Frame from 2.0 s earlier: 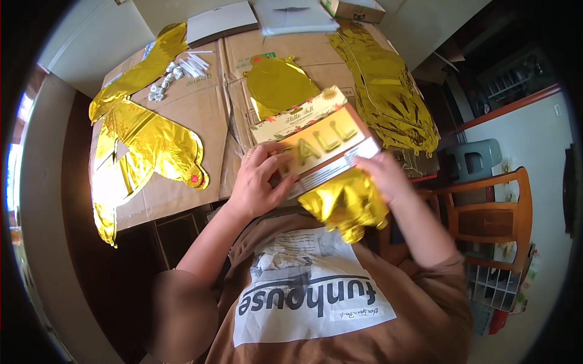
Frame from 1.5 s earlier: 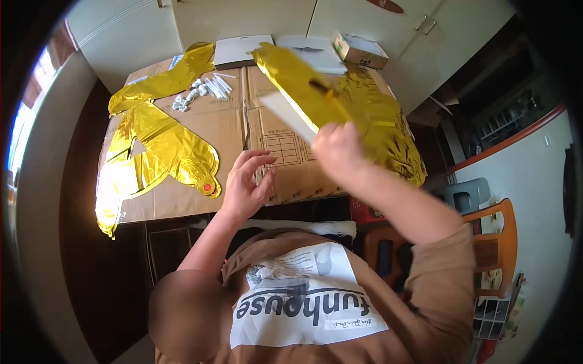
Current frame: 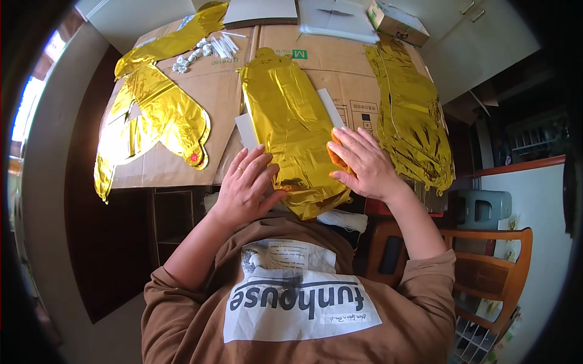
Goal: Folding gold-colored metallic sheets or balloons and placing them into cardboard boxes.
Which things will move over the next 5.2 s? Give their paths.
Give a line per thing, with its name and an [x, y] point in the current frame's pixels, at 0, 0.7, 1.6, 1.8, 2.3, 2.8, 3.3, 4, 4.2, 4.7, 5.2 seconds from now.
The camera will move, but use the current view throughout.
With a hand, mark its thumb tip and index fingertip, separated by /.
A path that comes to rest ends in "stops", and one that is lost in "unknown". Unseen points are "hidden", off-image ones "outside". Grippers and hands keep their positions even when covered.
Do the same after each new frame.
gold foil letter balloon stack: [290, 132] [290, 130] [292, 128] [291, 126] [289, 128] [294, 128] [306, 137] [308, 137] [310, 137] [315, 137] [315, 136]
FALL printed card with white back: [291, 138] [295, 135] [297, 133] [297, 132] [294, 134] [297, 131] [308, 146] [314, 119] stops
left hand: [281, 193]/[276, 166] [272, 169]/[270, 150] [285, 166]/[286, 145] [281, 174]/[279, 154] [280, 178]/[276, 156] [279, 189]/[274, 171] [278, 201]/[276, 181] [268, 194]/[278, 187] [267, 193]/[277, 187] [274, 193]/[279, 185] [273, 187]/[279, 183]
right hand: [334, 175]/[333, 142] [304, 203]/[297, 180] [338, 169]/[335, 154] [339, 158]/[336, 144] [324, 129]/[315, 111] [341, 169]/[337, 149] [342, 197]/[345, 171] [342, 199]/[343, 177] [339, 203]/[341, 177] [345, 195]/[343, 179] [349, 189]/[346, 176]

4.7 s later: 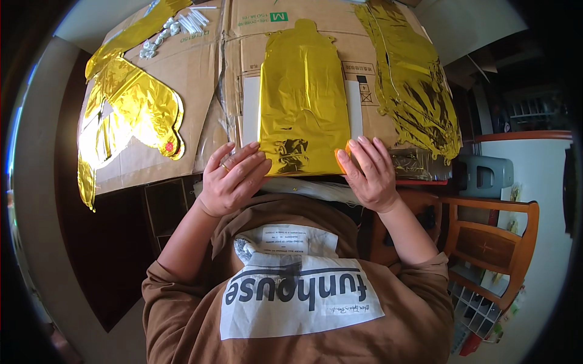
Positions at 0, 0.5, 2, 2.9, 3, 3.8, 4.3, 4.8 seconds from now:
gold foil letter balloon stack: [303, 105] [303, 104] [296, 69] [296, 73] [295, 73] [299, 71] stops
left hand: [263, 173]/[267, 164] [261, 167]/[267, 162] [248, 143]/[265, 126] [264, 154]/[272, 134] [262, 157]/[271, 135] [249, 84]/[256, 71] [305, 112]/[281, 67] [325, 118]/[295, 70]
right hand: [344, 168]/[340, 151] [348, 161]/[343, 147] [347, 133]/[344, 108] [307, 171]/[302, 132] [308, 172]/[305, 132] [287, 165]/[274, 134] [284, 170]/[279, 140] [344, 152]/[339, 130]

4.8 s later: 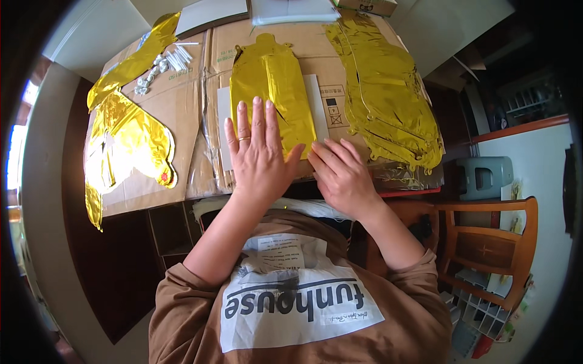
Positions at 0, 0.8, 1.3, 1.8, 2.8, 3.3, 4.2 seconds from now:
left hand: [298, 144]/[266, 103] [311, 147]/[265, 110] unknown
right hand: [319, 174]/[312, 155] [296, 62]/[298, 64] [296, 63]/[300, 68] [304, 83]/[305, 88] [298, 76]/[306, 80] [303, 90]/[309, 97] [311, 130]/[321, 131]

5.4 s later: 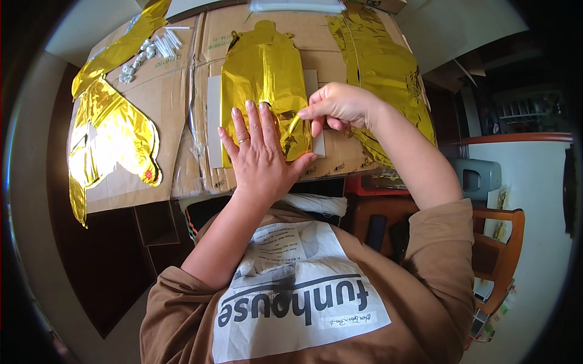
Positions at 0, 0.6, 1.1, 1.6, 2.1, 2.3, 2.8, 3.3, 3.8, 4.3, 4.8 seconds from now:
gold foil letter balloon stack: [265, 96] [265, 96] [265, 95] [265, 94] [267, 96] [266, 98] [262, 102] [266, 98] [265, 106] [270, 112] [272, 119]
right hand: [298, 114]/[310, 119] [295, 78]/[305, 82] [293, 65]/[301, 68] [311, 97]/[315, 95] [311, 168]/[310, 151] [306, 167]/[305, 146] [306, 165]/[306, 147] [309, 165]/[312, 146] [315, 172]/[315, 157] [316, 181]/[315, 166] [318, 187]/[317, 177]

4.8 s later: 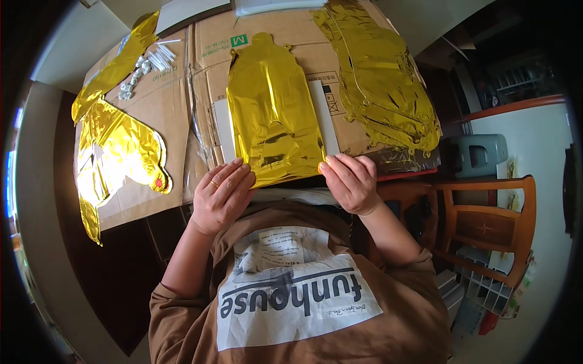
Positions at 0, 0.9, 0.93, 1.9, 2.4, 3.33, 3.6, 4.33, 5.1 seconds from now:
gold foil letter balloon stack: [273, 114] [274, 115] [274, 115] [269, 116] [260, 116] [264, 115] [265, 113] stops
left hand: [250, 186]/[251, 175] [246, 184]/[249, 174] [246, 184]/[249, 174] [243, 188]/[246, 175] [241, 191]/[245, 178] [236, 194]/[241, 178] [232, 188]/[238, 172] [233, 186]/[241, 170] [225, 196]/[240, 173]
right hand: [328, 175]/[325, 165] [324, 166]/[325, 160] [325, 166]/[325, 161] [325, 167]/[323, 157] [321, 161]/[318, 151] [324, 167]/[318, 153] [325, 165]/[318, 151] [318, 182]/[314, 150] [296, 192]/[279, 164]

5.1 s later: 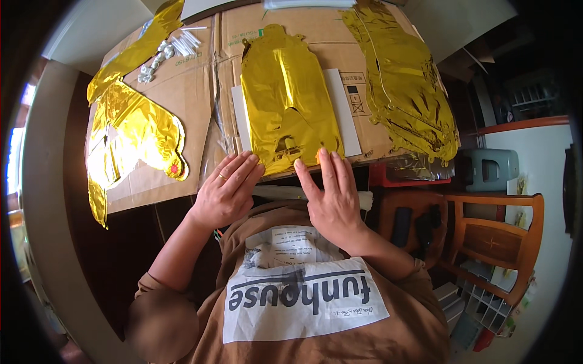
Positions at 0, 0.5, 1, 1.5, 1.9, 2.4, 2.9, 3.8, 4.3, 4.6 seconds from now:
FALL printed card with white back: [295, 117] [295, 117] [295, 117] [295, 117] [295, 117] [288, 117] [292, 116] [298, 121] [307, 96] [361, 42]
left hand: [242, 187]/[260, 166] [319, 169]/[335, 142] [299, 90]/[318, 73] [271, 137]/[280, 121] [254, 140]/[246, 101] [298, 161]/[267, 115] [299, 143]/[260, 98] [314, 143]/[273, 99] unknown
right hand: [314, 189]/[301, 159] [309, 195]/[296, 168] [312, 190]/[296, 161] [318, 186]/[298, 162] [326, 187]/[297, 162] [338, 157]/[343, 123] [330, 161]/[338, 132] [338, 97]/[343, 74] [336, 56]/[336, 54] [400, 24]/[400, 22]

